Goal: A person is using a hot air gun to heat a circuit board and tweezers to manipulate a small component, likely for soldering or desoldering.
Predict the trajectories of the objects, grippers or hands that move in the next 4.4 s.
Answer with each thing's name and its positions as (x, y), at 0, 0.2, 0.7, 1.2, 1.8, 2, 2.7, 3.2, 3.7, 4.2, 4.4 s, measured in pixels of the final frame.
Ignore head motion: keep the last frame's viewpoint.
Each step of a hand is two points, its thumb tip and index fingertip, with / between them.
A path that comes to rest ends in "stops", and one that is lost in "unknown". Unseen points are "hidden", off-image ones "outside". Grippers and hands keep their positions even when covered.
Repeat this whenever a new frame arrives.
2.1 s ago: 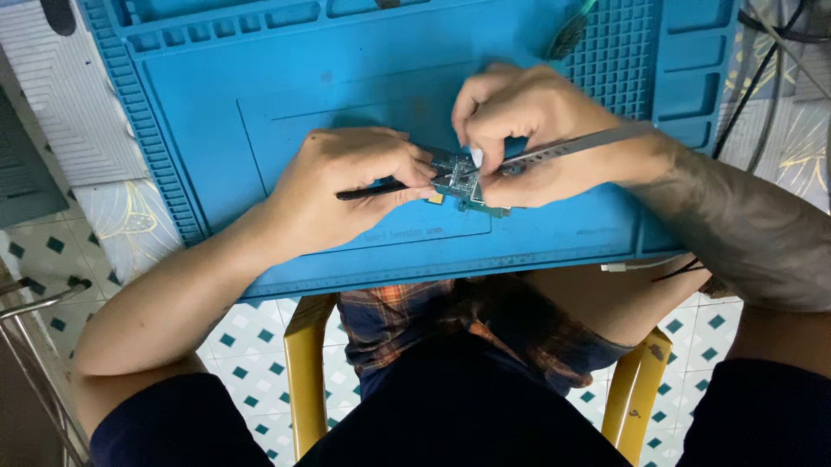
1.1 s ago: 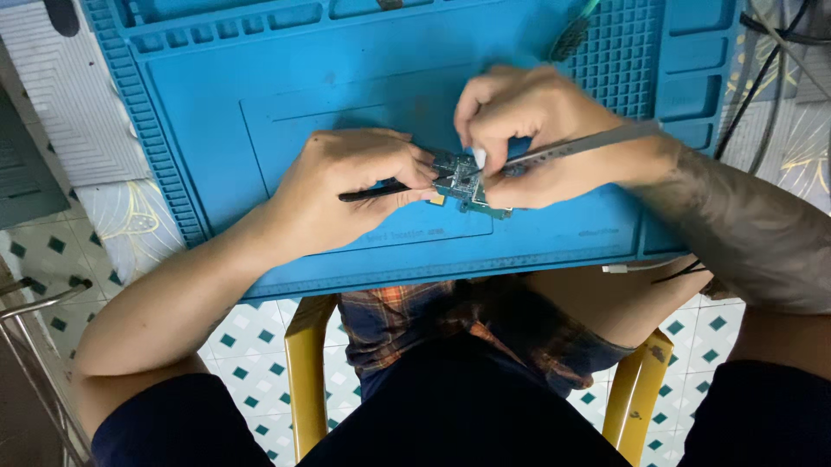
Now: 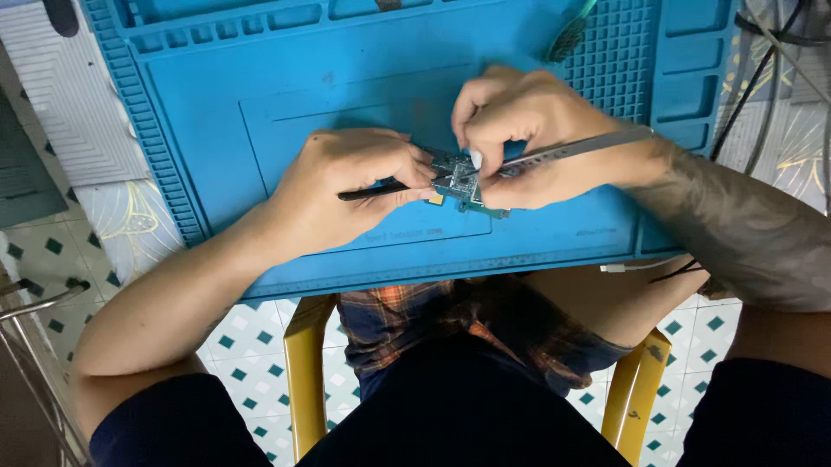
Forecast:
silver metal blade tool with perforated handle: (566, 150) (566, 150) (569, 146) (573, 143) (575, 136) (566, 147) (567, 145) (570, 147) (568, 148) stops

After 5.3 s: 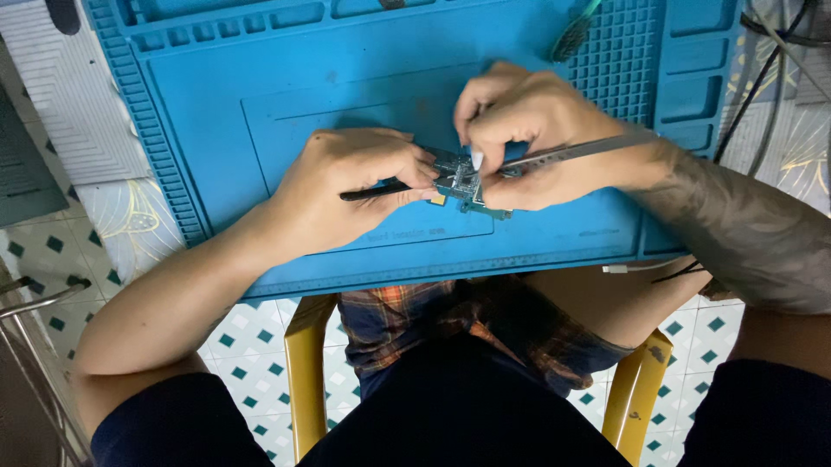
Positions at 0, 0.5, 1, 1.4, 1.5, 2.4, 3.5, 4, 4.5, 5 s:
silver metal blade tool with perforated handle: (569, 153) (573, 148) (572, 151) (573, 150) (568, 155) (568, 153) (571, 147) (591, 121) (577, 141) (553, 151)
black tweezers: (384, 189) (385, 190) (384, 190) (385, 190) (385, 189) (385, 189) (385, 190) (373, 186) (375, 196) (369, 220)
left hand: (436, 201)/(428, 194) (436, 202)/(428, 196) (435, 201)/(428, 197) (437, 201)/(428, 197) (437, 201)/(429, 195) (436, 201)/(427, 195) (435, 202)/(426, 195) (434, 203)/(423, 193) (430, 194)/(419, 193) (431, 190)/(415, 181)
right hand: (476, 187)/(512, 176) (477, 180)/(512, 173) (476, 186)/(507, 178) (474, 191)/(506, 184) (478, 187)/(505, 184) (473, 188)/(508, 182) (475, 182)/(505, 175) (478, 147)/(506, 141) (477, 182)/(499, 164) (480, 182)/(506, 177)

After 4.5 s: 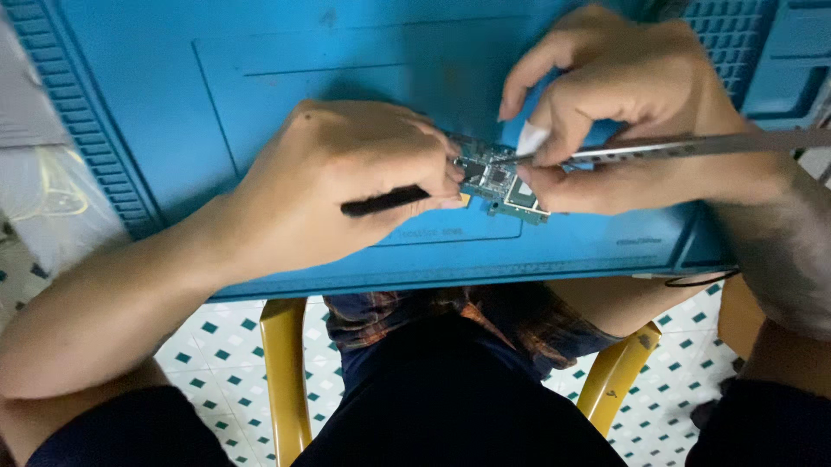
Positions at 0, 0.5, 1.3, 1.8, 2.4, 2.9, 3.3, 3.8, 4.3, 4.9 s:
silver metal blade tool with perforated handle: (662, 149) (633, 161) (634, 167) stops
black tweezers: (390, 200) (381, 232) (370, 239) stops
left hand: (460, 201)/(449, 202) (461, 195)/(444, 184) stops
right hand: (516, 185)/(549, 165) (527, 191)/(557, 184) (524, 185)/(547, 186) (519, 190)/(548, 190) (525, 192)/(549, 189) (519, 181)/(556, 183) (523, 187)/(550, 189) (526, 189)/(550, 185) (517, 193)/(557, 186) (517, 191)/(549, 194)

